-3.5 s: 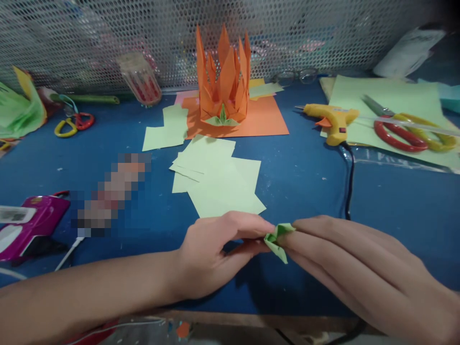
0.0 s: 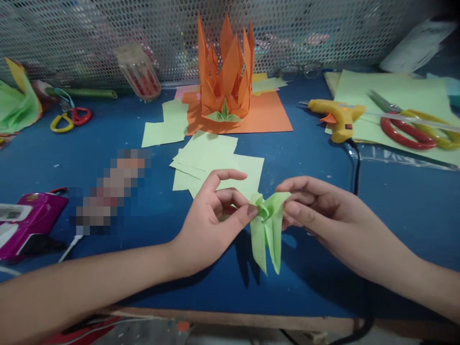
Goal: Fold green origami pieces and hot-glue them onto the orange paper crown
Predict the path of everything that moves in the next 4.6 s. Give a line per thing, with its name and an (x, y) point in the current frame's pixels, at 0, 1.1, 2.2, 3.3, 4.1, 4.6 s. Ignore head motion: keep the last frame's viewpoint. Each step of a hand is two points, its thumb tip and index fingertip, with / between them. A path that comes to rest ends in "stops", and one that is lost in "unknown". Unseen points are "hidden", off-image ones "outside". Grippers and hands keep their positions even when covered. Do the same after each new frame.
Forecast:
folded light green origami piece: (267, 222) (270, 235) (269, 232) (288, 262) (294, 274) (290, 267)
left hand: (262, 205)/(245, 183) (270, 224)/(259, 189) (270, 227)/(254, 188) (284, 238)/(267, 263) (291, 255)/(269, 284) (287, 236)/(267, 273)
right hand: (278, 206)/(270, 197) (274, 228)/(269, 227) (267, 226)/(272, 229) (276, 232)/(287, 262) (275, 242)/(273, 273) (275, 243)/(272, 272)

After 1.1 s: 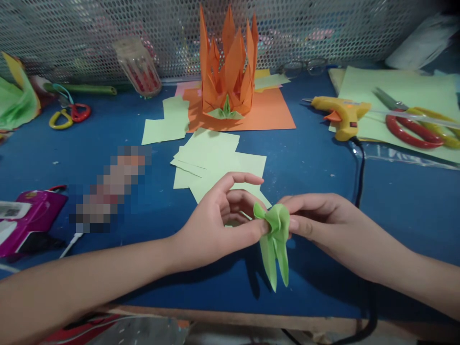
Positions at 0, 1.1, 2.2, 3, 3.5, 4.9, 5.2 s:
folded light green origami piece: (274, 235) (273, 232) (293, 263) (300, 276) (295, 268) (276, 212) (278, 223)
left hand: (274, 224)/(263, 187) (274, 226)/(257, 186) (289, 238)/(271, 263) (297, 256)/(273, 285) (293, 237)/(272, 275) (275, 206)/(264, 193) (284, 238)/(275, 216)
right hand: (278, 228)/(272, 226) (271, 226)/(275, 228) (280, 232)/(291, 262) (280, 242)/(276, 274) (279, 244)/(276, 273) (286, 209)/(280, 208) (290, 205)/(287, 187)

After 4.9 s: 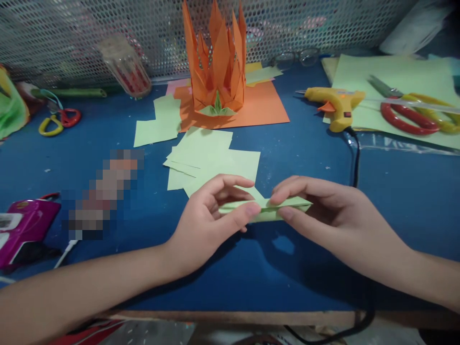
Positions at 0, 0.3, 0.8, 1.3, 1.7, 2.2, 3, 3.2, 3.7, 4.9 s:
folded light green origami piece: (267, 210) (270, 221) (267, 221) (271, 215) (272, 213) (270, 217) (267, 215) (266, 216) (276, 220) (280, 220)
left hand: (265, 204)/(255, 191) (276, 236)/(267, 214) (278, 237)/(282, 216) (272, 226)/(269, 239) (270, 216)/(276, 233) (272, 225)/(287, 217) (268, 222)/(268, 198) (266, 221)/(278, 204) (262, 229)/(286, 207) (275, 233)/(287, 224)
right hand: (277, 207)/(271, 206) (280, 202)/(277, 183) (289, 209)/(275, 201) (290, 218)/(304, 223) (289, 212)/(283, 218) (297, 217)/(282, 207) (314, 217)/(277, 216) (286, 209)/(276, 212) (301, 239)/(278, 224) (291, 228)/(281, 225)

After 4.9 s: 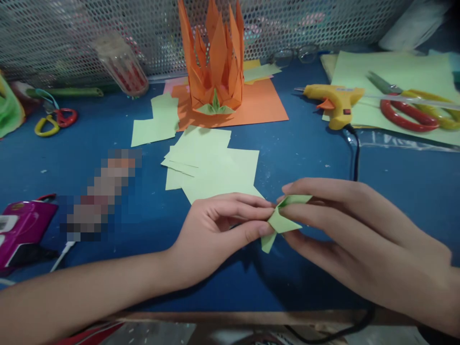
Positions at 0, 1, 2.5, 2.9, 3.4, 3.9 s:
folded light green origami piece: (279, 219) (270, 220) (263, 229) (268, 239) (275, 253) (274, 258)
left hand: (274, 233)/(286, 223) (273, 218)/(275, 228) (265, 215)/(252, 232) (272, 217)/(251, 240) (272, 226)/(261, 248) (273, 237)/(252, 253)
right hand: (291, 227)/(280, 224) (283, 227)/(277, 228) (263, 232)/(268, 228) (266, 230)/(281, 247) (275, 232)/(288, 261) (270, 245)/(271, 266)

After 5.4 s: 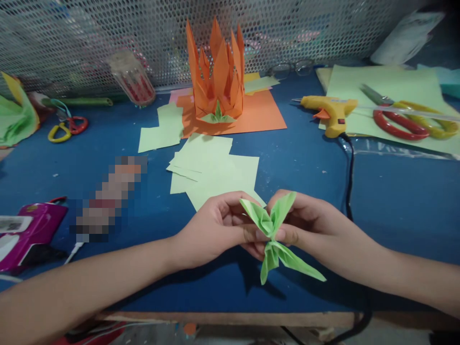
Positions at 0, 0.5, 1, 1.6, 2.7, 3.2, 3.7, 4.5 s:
folded light green origami piece: (273, 239) (270, 233) (270, 229) (266, 223) (264, 214) (260, 213) (261, 218) (268, 222)
left hand: (282, 236)/(263, 221) (276, 230)/(273, 212) (268, 229)/(269, 194) (277, 242)/(266, 213) (266, 230)/(262, 194) (267, 234)/(256, 196) (263, 232)/(265, 202) (272, 236)/(249, 174)
right hand: (264, 231)/(274, 231) (270, 226)/(274, 208) (275, 226)/(289, 223) (274, 222)/(284, 221) (322, 163)/(373, 174) (275, 206)/(275, 207) (265, 232)/(264, 223) (274, 222)/(275, 219)

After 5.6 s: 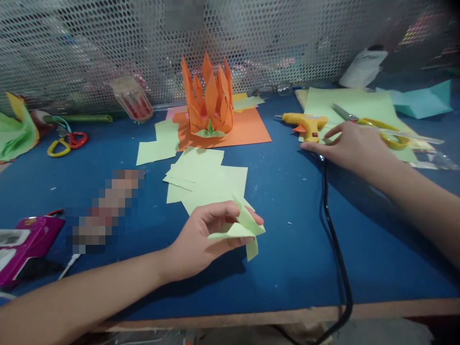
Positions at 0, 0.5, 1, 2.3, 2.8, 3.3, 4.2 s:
folded light green origami piece: (246, 228) (241, 223) (235, 219) (235, 208) stops
yellow hot glue gun: (308, 124) (309, 126) (315, 96) hidden (333, 171) hidden hidden
left hand: (258, 237)/(258, 230) (250, 223)/(247, 230) (244, 214)/(243, 222) (242, 210)/(235, 208) (242, 210)/(235, 211) (239, 204)/(242, 208) (243, 205)/(240, 219)
right hand: (299, 144)/(324, 143) (312, 132)/(315, 130) (317, 122)/(314, 131) unknown

